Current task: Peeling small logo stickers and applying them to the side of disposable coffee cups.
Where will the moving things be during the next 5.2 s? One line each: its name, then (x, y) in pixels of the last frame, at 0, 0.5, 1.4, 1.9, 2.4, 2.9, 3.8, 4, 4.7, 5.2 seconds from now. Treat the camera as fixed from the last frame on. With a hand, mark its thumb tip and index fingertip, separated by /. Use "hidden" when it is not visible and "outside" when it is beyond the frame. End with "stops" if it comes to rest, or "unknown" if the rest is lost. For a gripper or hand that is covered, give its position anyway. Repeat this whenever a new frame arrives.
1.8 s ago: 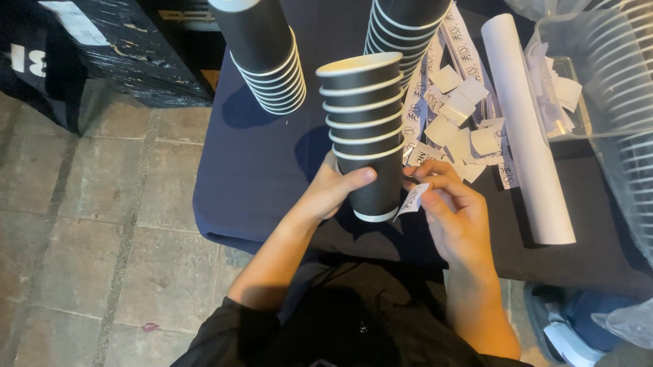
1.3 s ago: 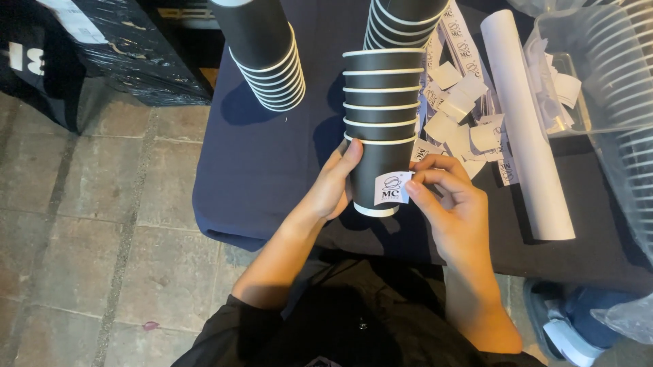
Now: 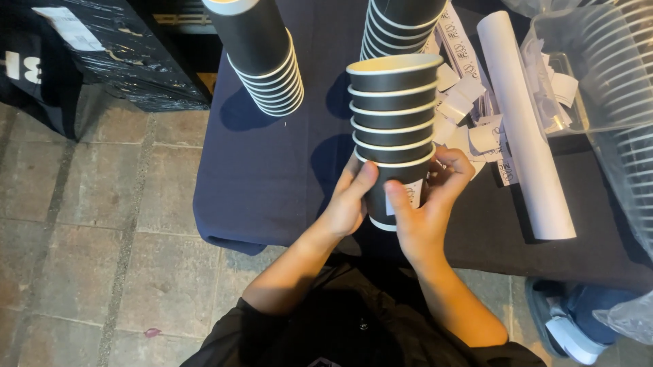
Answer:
short stack of black paper cups: (394, 135) (380, 135) (518, 113) (423, 156) (360, 100) (331, 5) (322, 11) stops
tall stack of black paper cups: (398, 26) (398, 26) (398, 26) (398, 26) (398, 26) (398, 26) (423, 105) (457, 82) (371, 93) (374, 96)
black paper cup: (394, 194) (381, 194) (329, 135) hidden hidden hidden hidden hidden hidden hidden
black paper cup: hidden hidden hidden hidden hidden hidden (399, 215) (399, 203) (369, 184) (352, 174)
white MC logo sticker: (405, 197) (375, 199) hidden hidden hidden hidden hidden hidden hidden hidden
left hand: (371, 161)/(383, 138) (340, 148)/(387, 143) (364, 158)/(308, 98) (418, 219)/(408, 84) (355, 149)/(320, 87) (356, 49)/(300, 24) (412, 190)/(386, 80) (420, 186)/(365, 67) (380, 165)/(338, 103) (380, 212)/(376, 203)
right hand: (387, 184)/(440, 155) (417, 201)/(447, 154) (531, 141)/(499, 92) (402, 206)/(435, 111) (339, 149)/(363, 88) (384, 42)/outside (464, 176)/(496, 99) (387, 188)/(458, 105) (427, 178)/(440, 163) (469, 172)/(455, 175)

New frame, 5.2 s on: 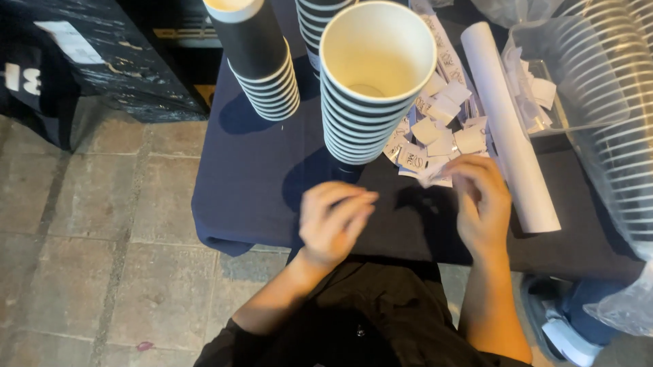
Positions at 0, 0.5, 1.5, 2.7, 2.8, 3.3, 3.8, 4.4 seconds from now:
white MC logo sticker: (435, 173) (399, 178) (408, 170) (398, 181) (399, 186) (382, 175) (393, 174) (417, 183)
left hand: (375, 207)/(371, 199) (396, 193)/(397, 195) (404, 189)/(416, 187) (393, 193)/(392, 192) (383, 192)/(383, 192) (382, 192)/(380, 198) (393, 194)/(391, 204) (383, 175)/(314, 121)
right hand: (458, 169)/(445, 172) (410, 182)/(425, 165) (412, 195)/(418, 191) (415, 188)/(418, 186) (420, 187)/(425, 182) (481, 132)/(498, 110) (409, 188)/(412, 185) (423, 181)/(428, 183)

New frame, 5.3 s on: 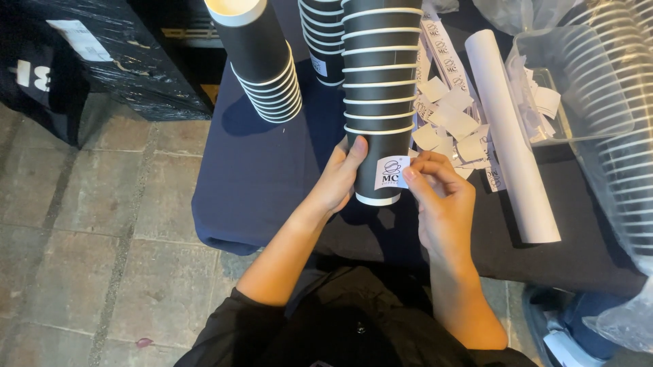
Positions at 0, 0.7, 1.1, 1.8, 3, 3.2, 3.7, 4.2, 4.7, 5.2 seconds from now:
tall stack of black paper cups: (380, 92) (384, 102) (380, 102) (376, 105) (536, 117) (462, 114) (421, 134) (375, 145) (396, 104) (385, 83)
black paper cup: (379, 167) (381, 186) (380, 188) (366, 197) (333, 149) (332, 77) (342, 51) (402, 64) (411, 71) (398, 39)
black paper cup: hidden hidden hidden hidden (428, 168) (389, 186) (373, 196) (367, 181) (361, 168) (356, 156)
white MC logo sticker: (392, 172) (389, 190) (391, 192) (366, 201) (369, 117) (370, 89) (381, 50) (439, 81) hidden hidden
left hand: (369, 128)/(385, 134) (367, 148)/(391, 144) (372, 159)/(380, 143) (339, 163)/(375, 143) (358, 186)/(325, 115) (331, 95)/(294, 9) (304, 72)/outside (387, 67)/outside (392, 182)/(354, 82) (377, 157)/(351, 98)
right hand: (403, 172)/(408, 175) (401, 172)/(429, 153) (394, 174)/(427, 148) (411, 180)/(437, 154) (454, 179)/(495, 112) (415, 179)/(432, 123) (381, 202)/(395, 136) (364, 199)/(381, 124) (403, 180)/(410, 154) (426, 179)/(427, 175)

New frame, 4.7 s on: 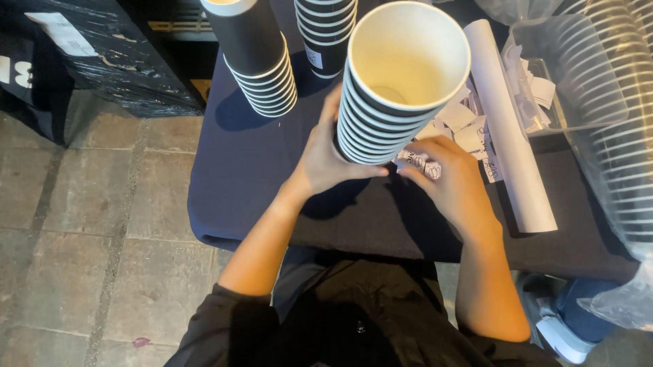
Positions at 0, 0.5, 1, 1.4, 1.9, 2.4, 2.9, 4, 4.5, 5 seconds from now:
tall stack of black paper cups: (393, 94) (381, 73) (379, 67) (383, 83) (395, 97) (360, 75) (362, 80) stops
black paper cup: (408, 59) (393, 28) (392, 21) (396, 41) (410, 61) (367, 29) (370, 35) stops
black paper cup: (358, 160) (352, 148) (356, 147) hidden hidden hidden (346, 160) stops
white MC logo sticker: hidden (413, 158) (426, 154) (391, 172) (383, 179) (440, 182) (408, 195) (389, 171) stops
left hand: (390, 174)/(349, 72) (373, 149)/(346, 89) (360, 147)/(346, 92) (380, 169)/(345, 94) (383, 188)/(361, 98) (371, 164)/(327, 84) (387, 210)/(398, 209) (383, 189)/(399, 190) stops
right hand: (399, 171)/(406, 145) (422, 170)/(423, 166) (439, 159)/(433, 153) (403, 177)/(401, 174) (397, 177)/(396, 176) (448, 175)/(451, 186) (415, 186)/(413, 190) (395, 193)/(398, 189) stops

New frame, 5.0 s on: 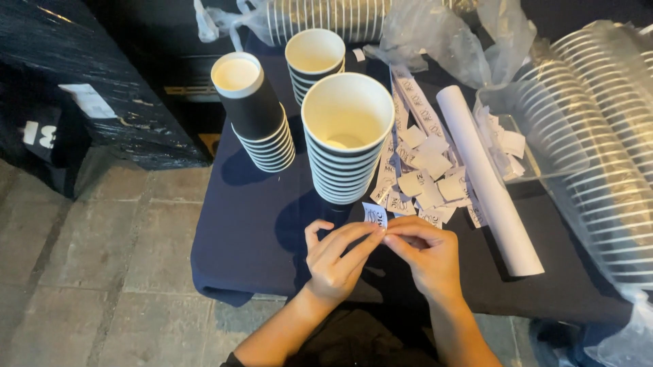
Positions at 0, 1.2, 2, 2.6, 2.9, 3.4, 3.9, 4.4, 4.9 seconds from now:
tall stack of black paper cups: (346, 145) (346, 145) (346, 145) (366, 129) (365, 129) (367, 128) (380, 135) (370, 139) (466, 177)
black paper cup: (340, 209) hidden hidden (367, 203) (370, 204) (371, 209) (383, 222) (377, 222) (375, 230)
white MC logo sticker: (375, 216) (366, 220) (405, 225) (386, 209) (380, 204) (381, 210) (394, 225) (386, 222) hidden
left hand: (374, 234)/(386, 234) (350, 227)/(350, 230) (384, 259)/(361, 246) (361, 175)/(365, 162) (358, 171)/(367, 156) (355, 180)/(363, 156) (375, 199)/(370, 162) (360, 192)/(369, 162) (414, 273)/(382, 162)
right hand: (384, 236)/(385, 231) (417, 227)/(420, 222) (413, 234)/(415, 232) (393, 212)/(399, 220) (389, 211)/(395, 215) (384, 211)/(396, 215) (412, 202)/(418, 200) (383, 232)/(413, 211) (408, 244)/(432, 178)

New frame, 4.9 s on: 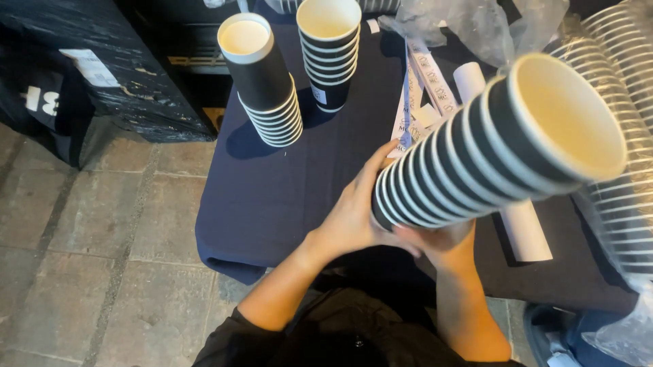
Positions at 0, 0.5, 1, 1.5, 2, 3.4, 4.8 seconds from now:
tall stack of black paper cups: (485, 155) (529, 118) (366, 159) (374, 141) (366, 118) stops
black paper cup: (384, 207) (325, 155) (391, 75) (383, 114) (374, 83) stops
white MC logo sticker: hidden hidden hidden hidden (428, 189) (399, 202) (387, 205)
left hand: (422, 252)/(394, 137) (360, 185)/(313, 123) (415, 139)/(337, 5) (368, 220)/(350, 132) (366, 209)/(318, 138) (401, 218)/(408, 218) (392, 215)/(389, 217)
right hand: (416, 223)/(445, 157) (447, 177)/(496, 123) (340, 208)/(370, 137) (438, 192)/(453, 182) (432, 212)/(440, 188) (409, 217)/(409, 216) (401, 216)/(403, 215)

